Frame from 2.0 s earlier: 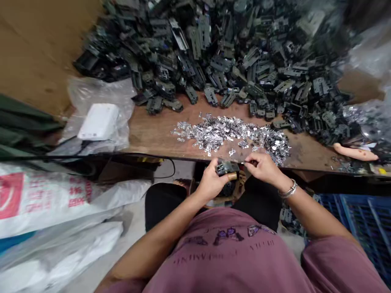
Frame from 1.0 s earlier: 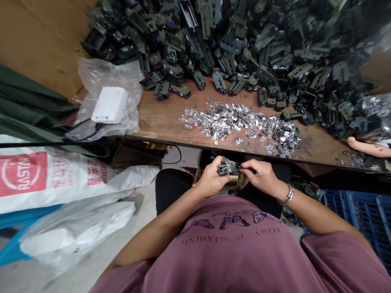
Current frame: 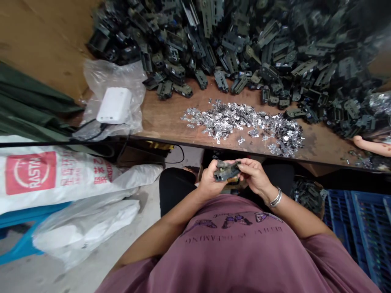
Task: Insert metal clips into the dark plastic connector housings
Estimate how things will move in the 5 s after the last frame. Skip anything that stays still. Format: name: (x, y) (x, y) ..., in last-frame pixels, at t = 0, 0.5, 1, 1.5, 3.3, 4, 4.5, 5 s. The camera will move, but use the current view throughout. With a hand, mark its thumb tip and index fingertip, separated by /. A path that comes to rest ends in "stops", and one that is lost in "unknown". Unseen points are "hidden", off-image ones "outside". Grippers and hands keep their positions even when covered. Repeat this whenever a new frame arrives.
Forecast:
dark plastic connector housing: (227, 172) (220, 176) (213, 173) (218, 168) (206, 177) hidden hidden hidden
dark plastic connector housing: (265, 96) (265, 96) (265, 96) (265, 96) (265, 96) (265, 94) (229, 146) (222, 154)
left hand: (236, 179)/(229, 166) (224, 164)/(228, 160) (221, 160)/(218, 160) (226, 159)/(223, 156) (199, 155)/(210, 165) (228, 158)/(224, 162) (227, 151)/(231, 155) (237, 159)/(227, 156)
right hand: (237, 166)/(235, 163) (233, 153)/(228, 153) (243, 135)/(243, 136) (241, 137)/(242, 141) (241, 168)/(237, 166) (260, 102)/(269, 93) (241, 156)/(236, 153) (247, 142)/(246, 143)

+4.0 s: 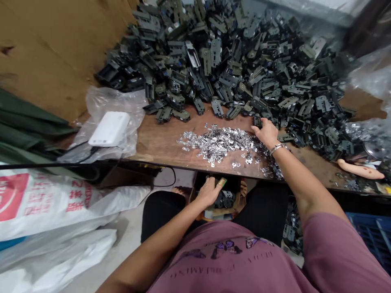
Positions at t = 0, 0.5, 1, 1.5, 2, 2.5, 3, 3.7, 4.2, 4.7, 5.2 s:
dark plastic connector housing: (257, 121) (224, 172) (217, 180) (223, 190) (221, 197) (218, 198) (206, 200) (204, 199) (209, 204) (211, 198) (213, 191)
left hand: (223, 181)/(219, 186) (222, 178)/(226, 180) (231, 185)/(222, 181) (234, 199)/(227, 186) (232, 206)/(228, 191) (230, 203)/(222, 189) (210, 193)/(215, 184) (212, 185)/(210, 184) (219, 189)/(216, 188) (220, 190)/(219, 183) (222, 197)/(220, 187)
right hand: (253, 127)/(261, 119) (236, 182)/(231, 178) (241, 165)/(241, 167) (240, 188)/(236, 191) (237, 196)/(232, 198) (229, 191)/(227, 190) (221, 175)/(216, 176) (245, 156)/(243, 154) (235, 158)/(232, 160) (231, 160)/(231, 162) (221, 189)/(217, 188)

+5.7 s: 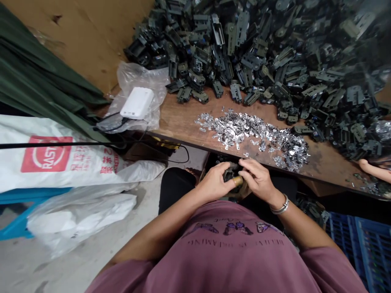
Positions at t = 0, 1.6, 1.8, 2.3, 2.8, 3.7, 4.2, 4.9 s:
dark plastic connector housing: (302, 129) hidden (297, 128) (275, 139) (237, 164) (237, 168) (236, 174) (234, 172)
left hand: (240, 180)/(233, 177) (234, 164)/(230, 165) (240, 170)/(237, 172) (259, 174)/(254, 164) (239, 163)/(234, 163) (246, 176)/(241, 167) (244, 183)/(237, 174) (239, 176)/(238, 169)
right hand: (241, 173)/(235, 164) (288, 128)/(297, 121) (297, 133)/(295, 127) (281, 142)/(273, 137) (257, 155)/(257, 156) (250, 169)/(247, 172) (252, 175)/(246, 175) (242, 172)/(237, 165)

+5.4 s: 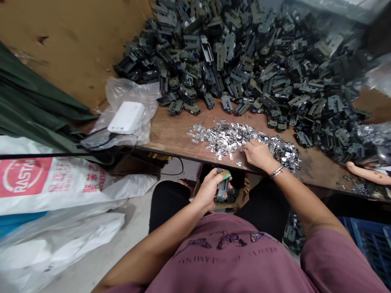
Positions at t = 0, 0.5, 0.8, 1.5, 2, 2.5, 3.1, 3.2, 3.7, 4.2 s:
dark plastic connector housing: (222, 188) (225, 180) (224, 181) (215, 180) (213, 189) hidden hidden hidden hidden hidden
dark plastic connector housing: (272, 124) (272, 124) (272, 124) (272, 124) (272, 124) (272, 124) (271, 122) (268, 130) (226, 167) (224, 177)
dark plastic connector housing: hidden hidden hidden hidden hidden hidden hidden (264, 121) (259, 131) (259, 131)
left hand: (229, 175)/(225, 174) (233, 186)/(231, 177) (231, 189)/(228, 182) (223, 180)/(216, 187) (212, 170)/(216, 178) (224, 175)/(220, 182) (237, 184)/(234, 187) (238, 181)/(235, 179) (235, 172)/(229, 167) (236, 184)/(227, 175)
right hand: (247, 149)/(247, 151) (231, 179)/(229, 180) (232, 183)/(225, 179) (236, 193)/(230, 190) (249, 177)/(246, 175) (277, 130)/(281, 125) (271, 128)/(276, 123) (268, 133)/(273, 129) (246, 161)/(244, 161) (239, 175)/(238, 177)

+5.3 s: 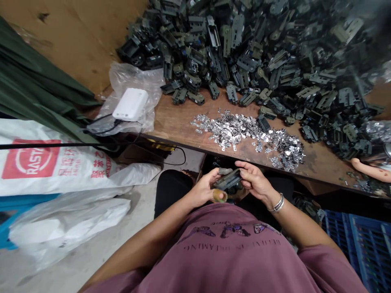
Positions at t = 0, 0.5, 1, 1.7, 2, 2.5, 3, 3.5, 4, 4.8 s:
dark plastic connector housing: (228, 181) (222, 178) (229, 165) (230, 171) (231, 174) (231, 175) (232, 178) (224, 181) (222, 179) hidden
left hand: (231, 193)/(231, 173) (229, 168)/(227, 166) (236, 175)/(234, 165) (238, 179)/(233, 170) (233, 183)/(229, 175) (237, 184)/(231, 177) (231, 187)/(229, 180) (241, 196)/(229, 174) (231, 181)/(224, 180) (223, 174)/(219, 182)
right hand: (238, 174)/(234, 166) (237, 148)/(237, 152) (235, 167)/(234, 168) (239, 172)/(233, 172) (239, 176)/(232, 173) (237, 177)/(232, 173) (238, 180)/(229, 176) (238, 184)/(233, 181) (236, 187)/(231, 188) (266, 141)/(269, 135)

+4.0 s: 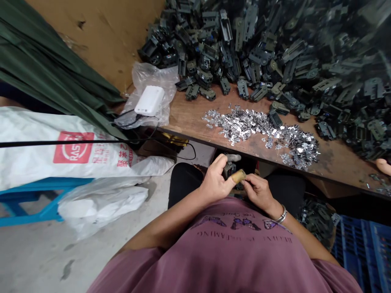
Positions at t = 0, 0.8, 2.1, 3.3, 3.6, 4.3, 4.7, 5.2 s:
dark plastic connector housing: (275, 119) (275, 119) (235, 156) (241, 172) (238, 175) (234, 177) (234, 180) (231, 178)
left hand: (239, 173)/(233, 172) (232, 167)/(227, 175) (244, 160)/(240, 155) (247, 179)/(246, 172) (240, 183)/(238, 177) (241, 186)/(233, 180) (239, 189)/(234, 181) (235, 183)/(232, 173)
right hand: (244, 181)/(239, 181) (277, 136)/(280, 130) (258, 147)/(255, 148) (257, 173)/(252, 173) (257, 179)/(248, 177) (250, 179)/(244, 179) (247, 182)/(242, 183) (243, 174)/(241, 170)

